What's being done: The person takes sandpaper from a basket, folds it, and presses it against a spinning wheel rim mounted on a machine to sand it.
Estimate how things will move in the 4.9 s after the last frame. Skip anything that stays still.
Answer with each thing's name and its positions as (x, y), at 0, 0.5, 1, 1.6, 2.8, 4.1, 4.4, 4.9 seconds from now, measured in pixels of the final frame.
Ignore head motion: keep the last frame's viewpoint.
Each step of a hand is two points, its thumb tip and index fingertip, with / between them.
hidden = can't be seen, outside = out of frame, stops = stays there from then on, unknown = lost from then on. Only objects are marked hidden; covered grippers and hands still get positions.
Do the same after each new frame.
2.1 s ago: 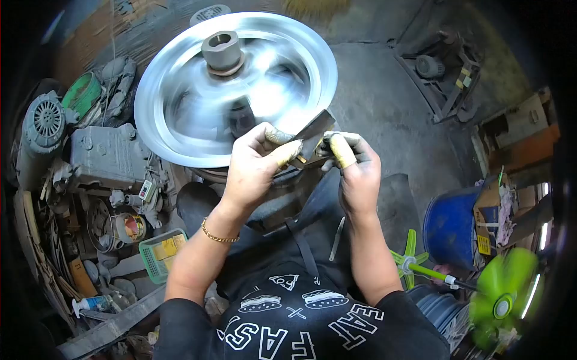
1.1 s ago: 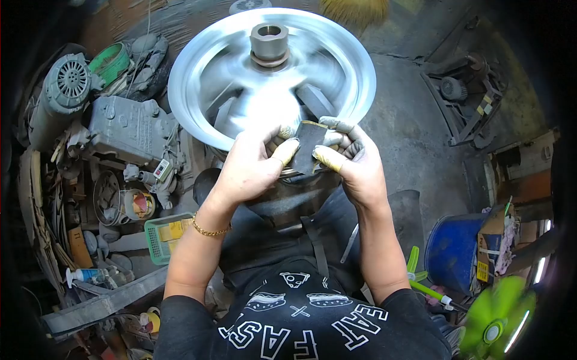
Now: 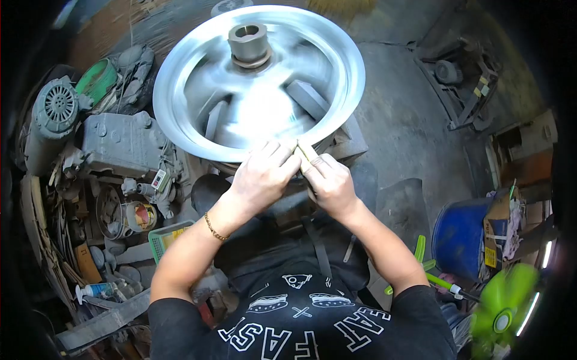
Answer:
folded dark sandpaper: hidden hidden hidden hidden hidden (358, 143) (317, 149) (291, 132)
left hand: (289, 169)/(293, 159) (294, 173)/(298, 161) (296, 173)/(301, 162) (307, 169)/(312, 156) (265, 169)/(274, 162) (333, 134)/(335, 116) (297, 138)/(297, 136) (278, 140)/(277, 128)
right hand: (309, 172)/(301, 154) (305, 178)/(304, 155) (306, 179)/(307, 157) (311, 167)/(316, 153) (288, 178)/(286, 160) (364, 148)/(353, 138) (337, 140)/(323, 134) (309, 140)/(301, 127)

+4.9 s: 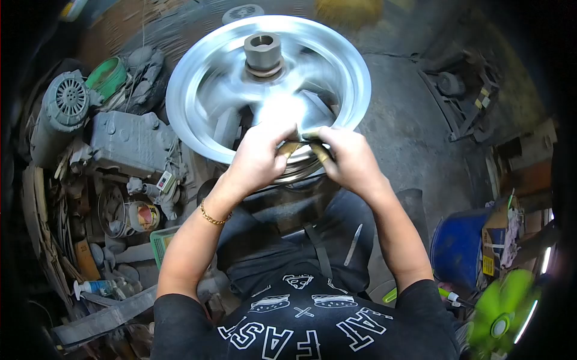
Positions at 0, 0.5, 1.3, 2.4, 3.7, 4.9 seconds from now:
folded dark sandpaper: (303, 140) hidden hidden (316, 156) hidden hidden
left hand: (290, 147)/(290, 136) (301, 161)/(307, 155) (322, 159)/(330, 152) (301, 157)/(302, 153) (287, 168)/(297, 155) (319, 164)/(325, 157)
right hand: (319, 148)/(312, 136) (327, 162)/(321, 147) (342, 155)/(336, 141) (326, 161)/(320, 148) (312, 168)/(301, 155) (338, 161)/(334, 150)

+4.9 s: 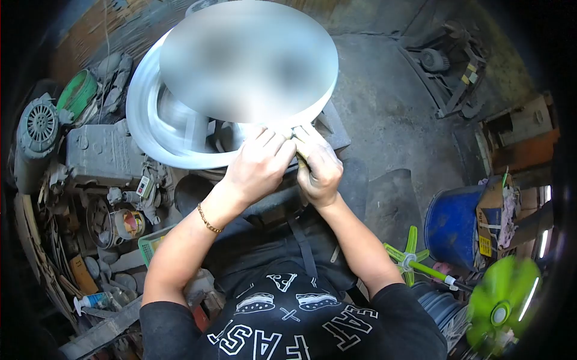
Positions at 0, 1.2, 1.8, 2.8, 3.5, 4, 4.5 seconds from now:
folded dark sandpaper: hidden (270, 159) (312, 126) (327, 91) (306, 118) (280, 153) (253, 141)
left hand: (278, 158)/(284, 149) (248, 149)/(251, 151) (210, 161)/(210, 156) (256, 202)/(253, 197) (267, 209)/(261, 202) (257, 163)/(256, 145) (232, 150)/(234, 138)
right hand: (302, 152)/(294, 140) (282, 157)/(280, 135) (319, 134)/(308, 104) (330, 109)/(334, 82) (331, 108)/(339, 85) (293, 152)/(280, 143) (268, 149)/(255, 131)

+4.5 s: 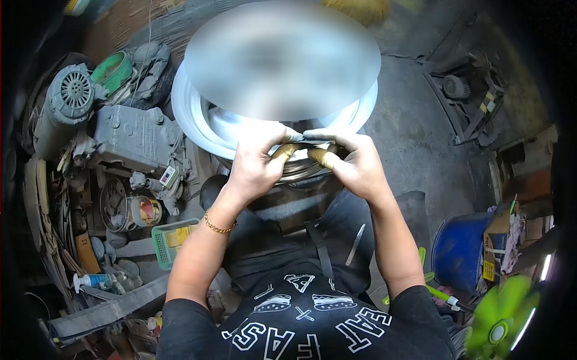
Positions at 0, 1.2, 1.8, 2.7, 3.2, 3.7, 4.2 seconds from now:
folded dark sandpaper: (309, 142) hidden hidden hidden hidden hidden (336, 142)
left hand: (289, 148)/(293, 138) (316, 168)/(324, 161) (289, 174)/(295, 166) (327, 166)/(332, 157) (334, 162)/(343, 152) (352, 150)/(361, 142) (317, 150)/(316, 145)
right hand: (321, 152)/(312, 134) (334, 170)/(332, 155) (311, 174)/(305, 158) (332, 171)/(335, 152) (340, 162)/(344, 149) (364, 157)/(365, 147) (344, 157)/(339, 141)

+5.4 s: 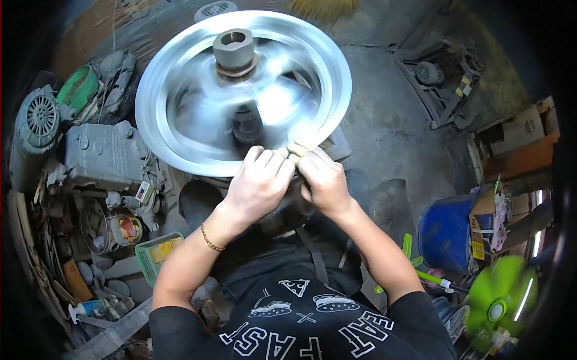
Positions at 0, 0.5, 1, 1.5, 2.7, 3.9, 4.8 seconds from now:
left hand: (283, 176)/(283, 168) (285, 177)/(285, 167) (278, 173)/(282, 165) (292, 168)/(294, 163) (305, 171)/(311, 161) (334, 157)/(336, 150) (275, 160)/(266, 149)
right hand: (302, 169)/(293, 156) (304, 169)/(295, 157) (298, 169)/(292, 157) (311, 167)/(304, 152) (318, 163)/(317, 152) (341, 153)/(344, 140) (297, 157)/(290, 145)

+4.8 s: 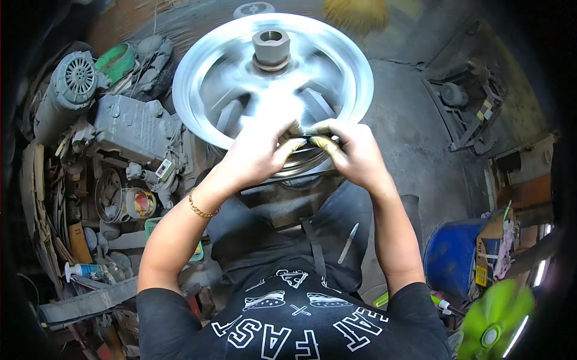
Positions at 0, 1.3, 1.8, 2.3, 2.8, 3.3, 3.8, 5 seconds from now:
folded dark sandpaper: (305, 137) hidden (349, 142) (298, 136) (299, 141) (300, 138) (292, 151) hidden
left hand: (297, 142)/(290, 132) (313, 155)/(322, 147) (330, 149)/(332, 144) (286, 137)/(282, 124) (282, 131)/(287, 136) (320, 179)/(315, 162) (284, 160)/(284, 139) (294, 154)/(299, 149)
right hand: (317, 143)/(311, 131) (335, 159)/(328, 138) (352, 154)/(362, 133) (316, 139)/(311, 128) (314, 142)/(310, 129) (313, 140)/(308, 130) (308, 157)/(302, 143) (317, 159)/(312, 147)

